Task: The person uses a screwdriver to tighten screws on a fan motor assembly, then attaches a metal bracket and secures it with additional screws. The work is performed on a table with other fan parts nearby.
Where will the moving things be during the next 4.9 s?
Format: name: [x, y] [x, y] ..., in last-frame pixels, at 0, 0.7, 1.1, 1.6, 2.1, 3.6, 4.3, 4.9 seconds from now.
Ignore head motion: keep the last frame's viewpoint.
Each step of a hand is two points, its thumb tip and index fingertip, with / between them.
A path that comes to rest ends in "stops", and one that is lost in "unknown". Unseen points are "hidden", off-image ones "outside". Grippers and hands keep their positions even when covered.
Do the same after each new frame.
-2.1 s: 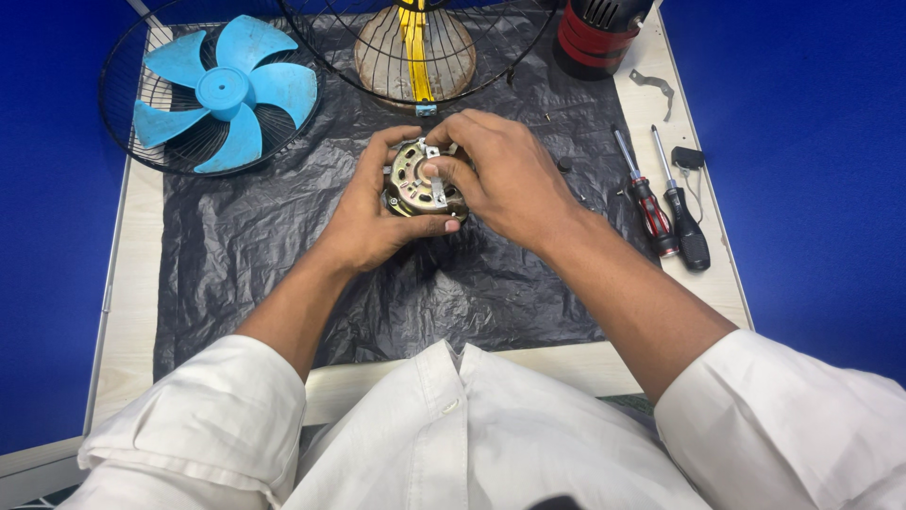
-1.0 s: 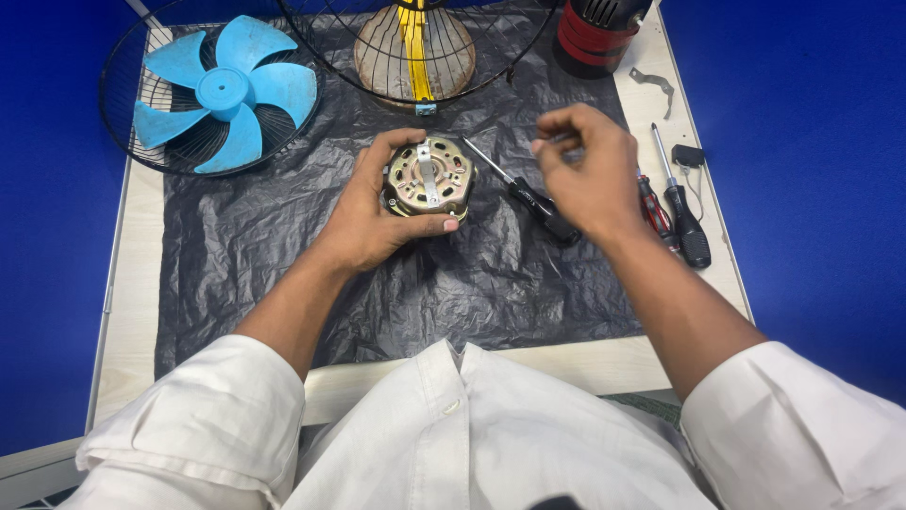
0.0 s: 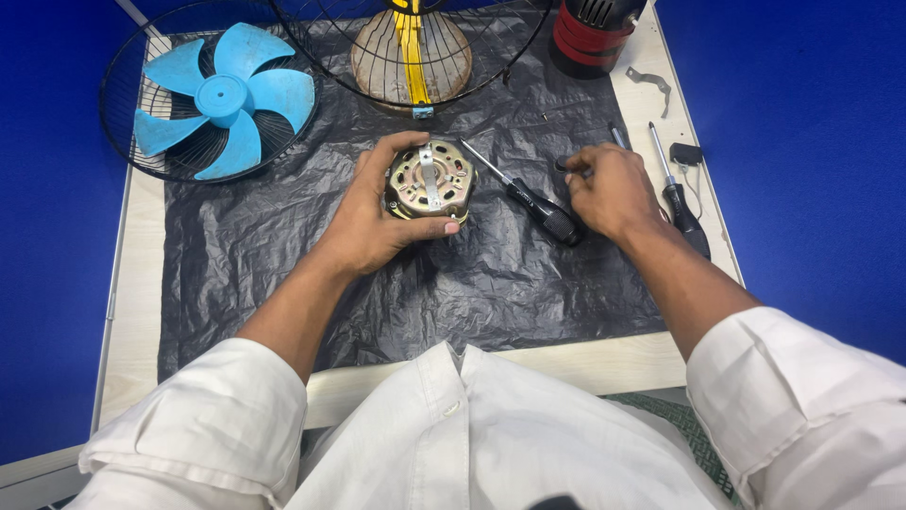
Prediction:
small screw: hidden hidden hidden hidden [500, 126] [436, 204] stops
right hand: [573, 178]/[570, 167] [565, 155]/[539, 131] [540, 146]/[541, 130] [561, 163]/[539, 149] [506, 128]/[508, 120] [451, 209]/[437, 198] [502, 195]/[498, 179] [534, 234]/[536, 194]

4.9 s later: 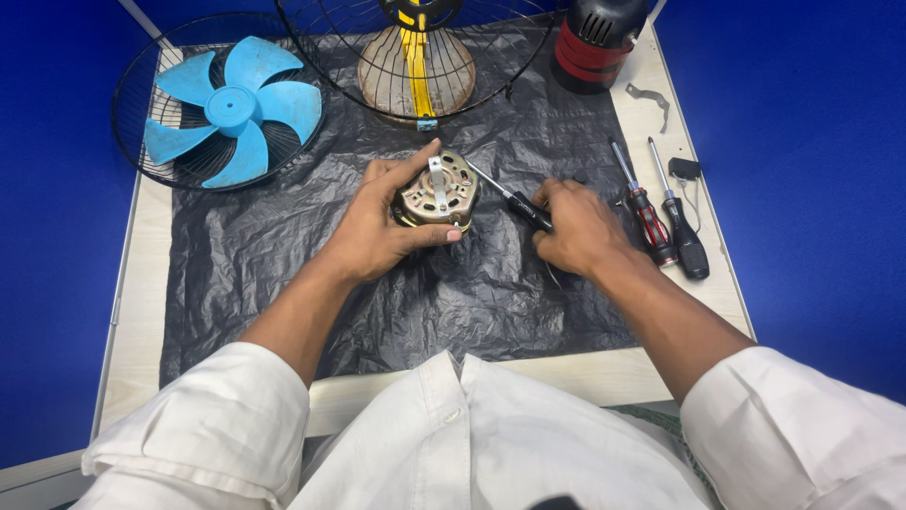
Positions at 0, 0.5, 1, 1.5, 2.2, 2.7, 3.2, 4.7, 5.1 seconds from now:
large black-handled screwdriver: [527, 208] [538, 138] [545, 62] [506, 66] [483, 70] [478, 72] [486, 57] [442, 80] [454, 90]
right hand: [540, 241]/[543, 201] [545, 125]/[583, 61] [554, 23]/outside [518, 48]/outside [500, 53]/outside [487, 47]/outside [490, 32]/outside [462, 84]/outside [433, 63]/outside

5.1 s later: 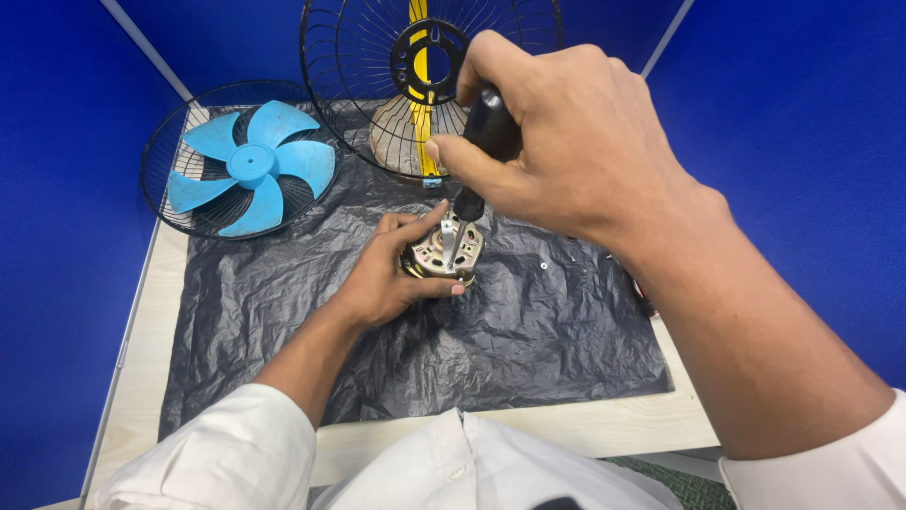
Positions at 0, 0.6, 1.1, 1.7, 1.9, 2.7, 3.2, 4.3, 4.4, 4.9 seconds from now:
large black-handled screwdriver: [471, 198] [473, 203] [487, 198] [571, 171] [585, 183] [553, 247] [530, 274] stops
small screw: hidden hidden hidden hidden hidden hidden hidden [550, 237] [526, 223] [454, 208]
left hand: [460, 298]/[451, 208] [460, 298]/[451, 208] [461, 299]/[449, 208] [464, 275]/[448, 209] [465, 272]/[448, 208] [454, 265]/[450, 206] [452, 260]/[437, 188] [455, 264]/[441, 223] stops
right hand: [448, 150]/[477, 95] [462, 153]/[467, 100] [488, 164]/[495, 102] [614, 75]/[630, 110] [634, 98]/[643, 134] [558, 259]/[581, 261] [529, 315]/[561, 301] [551, 236]/[562, 221] [530, 224]/[544, 207] [456, 204]/[468, 183]

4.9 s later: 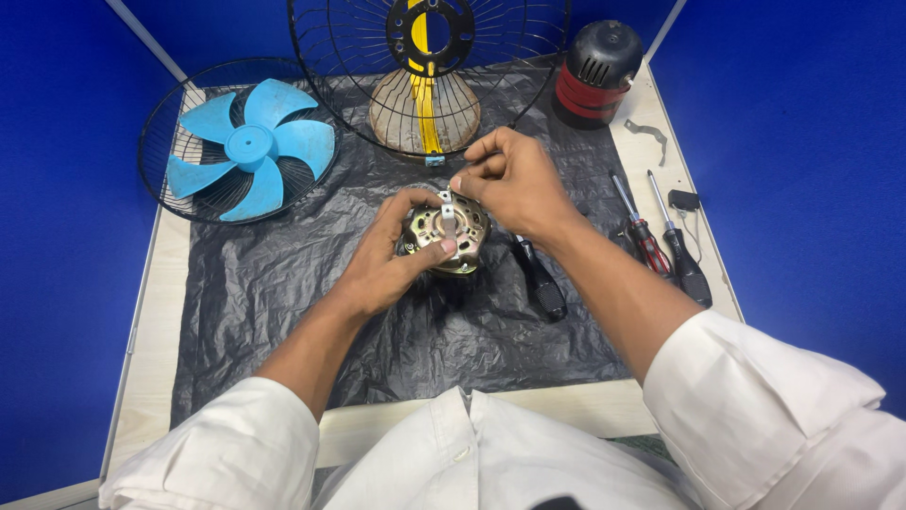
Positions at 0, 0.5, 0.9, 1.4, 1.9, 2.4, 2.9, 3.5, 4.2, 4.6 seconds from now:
left hand: [453, 249]/[442, 209] [452, 249]/[442, 209] [452, 250]/[442, 209] [452, 250]/[441, 208] [451, 251]/[443, 205] [453, 251]/[443, 207] [455, 252]/[442, 206] [452, 253]/[441, 205] [451, 251]/[439, 200] [453, 252]/[438, 189]
right hand: [454, 183]/[466, 160] [450, 187]/[463, 149] [451, 186]/[466, 146] [449, 190]/[469, 142] [449, 197]/[473, 159] [521, 260]/[539, 236] [488, 191]/[489, 190] [456, 201]/[445, 187] [468, 212]/[448, 199] [469, 208]/[448, 191]

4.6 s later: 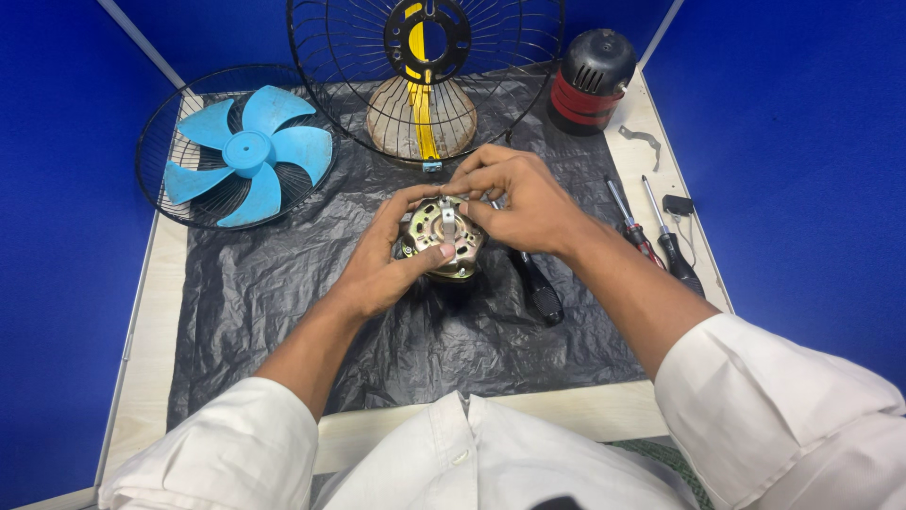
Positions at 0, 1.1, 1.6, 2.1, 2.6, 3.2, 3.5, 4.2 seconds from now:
silver metal strip bracket: [449, 225] [426, 225] [434, 230] [432, 228] [433, 229] stops
right hand: [467, 209]/[447, 193] [488, 220]/[477, 203] [475, 231]/[459, 219] [443, 199]/[435, 186] [445, 199]/[424, 163] [442, 196]/[402, 133] [447, 200]/[404, 124] [447, 202]/[437, 196]

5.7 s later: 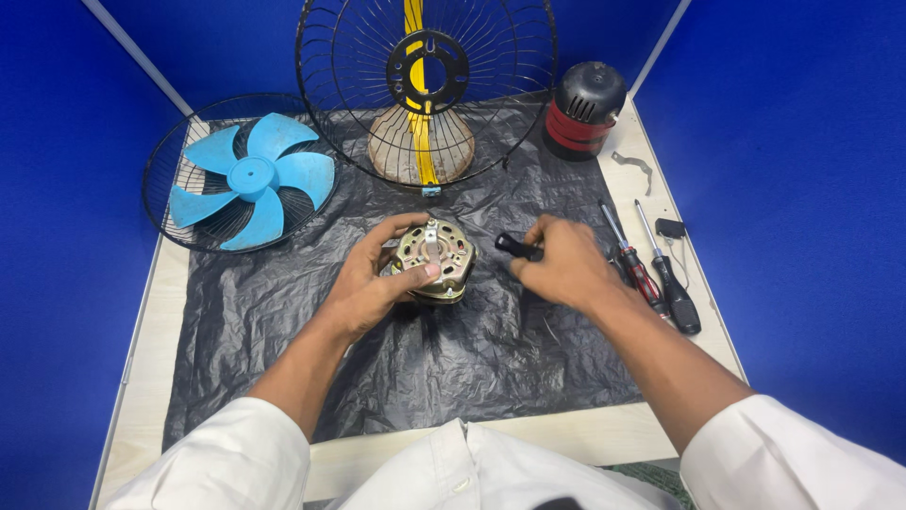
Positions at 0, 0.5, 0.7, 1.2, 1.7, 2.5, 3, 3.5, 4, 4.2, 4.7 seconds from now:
large black-handled screwdriver: [517, 246] [510, 154] [499, 148] [491, 147] [472, 140] [470, 142] [466, 145] [433, 139] [447, 146] [452, 146] [460, 142]
right hand: [519, 267]/[535, 248] [519, 124]/[568, 52] [511, 118]/[557, 41] [503, 113]/[544, 33] [468, 93]/[512, 9] [464, 103]/[502, 18] [459, 105]/[493, 21] [411, 131]/[427, 50] [414, 109]/[467, 65] [449, 103]/[481, 74] [436, 75]/[484, 51]

